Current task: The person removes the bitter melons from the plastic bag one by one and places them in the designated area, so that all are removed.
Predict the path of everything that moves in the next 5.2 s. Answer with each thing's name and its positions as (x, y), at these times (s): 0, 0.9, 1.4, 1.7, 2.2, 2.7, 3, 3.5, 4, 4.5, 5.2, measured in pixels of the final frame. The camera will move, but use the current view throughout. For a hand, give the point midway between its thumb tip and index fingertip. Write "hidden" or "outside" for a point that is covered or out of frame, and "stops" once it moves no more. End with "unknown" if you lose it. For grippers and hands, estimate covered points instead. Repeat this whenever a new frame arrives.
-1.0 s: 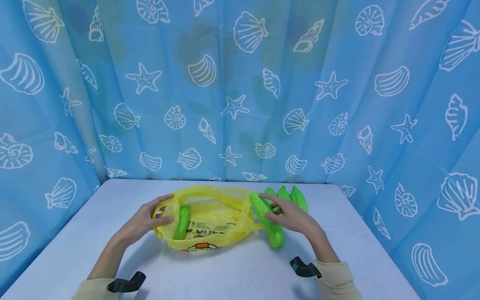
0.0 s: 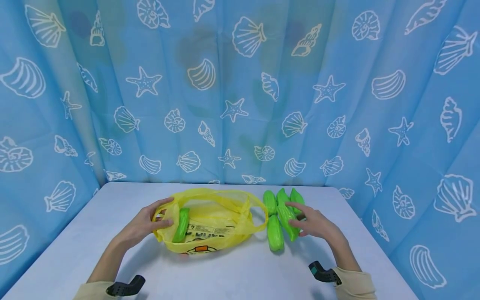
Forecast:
green bitter melon: (288, 222) (292, 231) stops
right hand: (288, 211) (293, 219) (290, 220) (290, 219) (293, 217) (290, 211) (282, 209) (272, 212) (260, 208) (239, 205) (219, 211)

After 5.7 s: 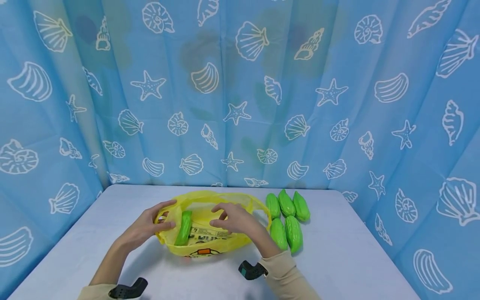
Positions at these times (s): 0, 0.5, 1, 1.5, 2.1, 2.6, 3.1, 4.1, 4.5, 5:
green bitter melon: (185, 228) (185, 228) (185, 228) (185, 228) (184, 229) (185, 228) (185, 228) (192, 227) (201, 221) (214, 215)
right hand: (215, 215) (210, 219) (203, 220) (197, 217) (192, 215) (189, 216) (188, 217) (198, 214) (206, 209) (218, 203)

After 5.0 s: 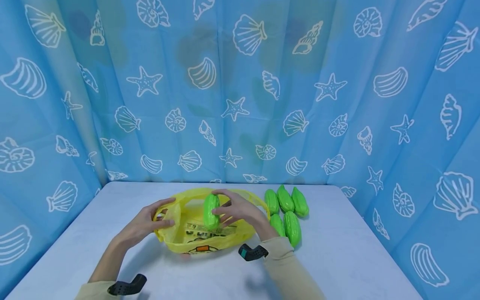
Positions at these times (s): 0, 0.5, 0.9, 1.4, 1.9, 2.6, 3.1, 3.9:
green bitter melon: (212, 212) (233, 207) (250, 208) (269, 208) (286, 209) (304, 218) (311, 226) (309, 231)
right hand: (217, 200) (238, 195) (255, 196) (273, 198) (290, 199) (307, 206) (311, 212) (309, 218)

